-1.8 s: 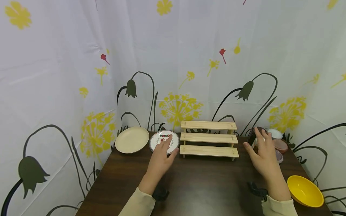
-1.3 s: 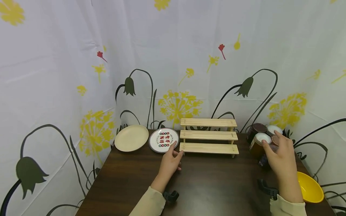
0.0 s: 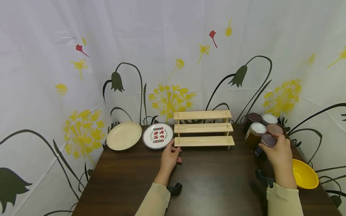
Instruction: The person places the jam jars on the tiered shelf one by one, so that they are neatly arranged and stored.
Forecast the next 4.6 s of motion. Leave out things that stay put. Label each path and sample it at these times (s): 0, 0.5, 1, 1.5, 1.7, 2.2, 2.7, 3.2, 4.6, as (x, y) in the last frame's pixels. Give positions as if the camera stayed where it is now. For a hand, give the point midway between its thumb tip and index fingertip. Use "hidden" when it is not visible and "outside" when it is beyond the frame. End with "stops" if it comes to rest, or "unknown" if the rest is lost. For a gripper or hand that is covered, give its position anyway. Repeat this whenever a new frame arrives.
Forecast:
purple jam jar with pale purple lid: (265, 146) (265, 146) (265, 145) (269, 140) (267, 137) (235, 132) (205, 116) (189, 106) (186, 107)
right hand: (259, 140) (260, 141) (258, 140) (261, 135) (258, 132) (228, 127) (199, 111) (182, 101) (179, 111)

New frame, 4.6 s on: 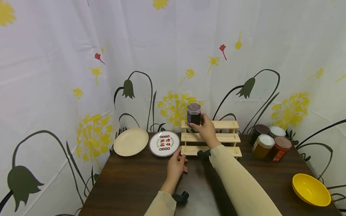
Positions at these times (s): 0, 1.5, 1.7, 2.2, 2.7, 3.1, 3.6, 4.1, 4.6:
right hand: (187, 119) (208, 124) (220, 126) (249, 130) (258, 136) (256, 139) (256, 140) (253, 141) (253, 141)

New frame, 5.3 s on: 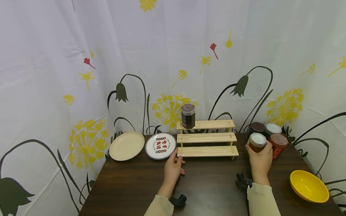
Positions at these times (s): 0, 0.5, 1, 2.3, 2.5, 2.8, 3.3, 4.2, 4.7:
amber jam jar with white lid: (256, 145) (256, 145) (256, 142) (243, 133) (237, 131) (231, 124) (225, 118) (223, 116) (223, 116)
right hand: (247, 142) (247, 143) (247, 140) (234, 130) (229, 129) (223, 123) (218, 115) (215, 118) (214, 118)

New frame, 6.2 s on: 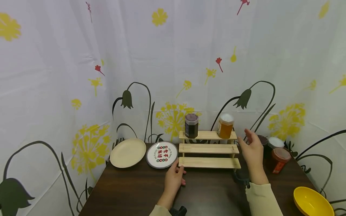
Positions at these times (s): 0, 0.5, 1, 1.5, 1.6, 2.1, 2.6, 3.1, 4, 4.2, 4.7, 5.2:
red jam jar with red label: (278, 161) (278, 161) (278, 161) (278, 161) (280, 158) (279, 157) (278, 157) (279, 158) (281, 156) (282, 154) (279, 148) (259, 144)
right hand: (235, 132) (255, 138) (266, 139) (271, 147) (271, 147) (270, 151) (270, 152) (271, 153) (271, 151) (273, 148) (268, 143) (246, 141)

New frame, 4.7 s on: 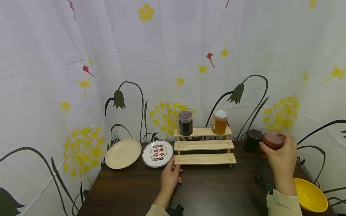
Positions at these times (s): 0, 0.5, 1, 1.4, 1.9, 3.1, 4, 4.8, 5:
red jam jar with red label: (270, 143) (249, 142) (230, 143) (210, 144) (196, 142) (190, 139) stops
right hand: (262, 137) (240, 137) (221, 141) (202, 140) (188, 137) (184, 141) (182, 142) stops

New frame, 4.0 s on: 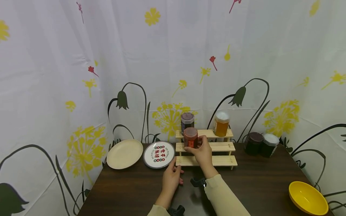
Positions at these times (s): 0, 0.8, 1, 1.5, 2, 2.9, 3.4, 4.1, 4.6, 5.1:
right hand: (183, 143) (183, 143) (183, 143) (182, 143) (189, 144) (243, 136) (250, 134) (245, 140) (245, 142) (244, 143)

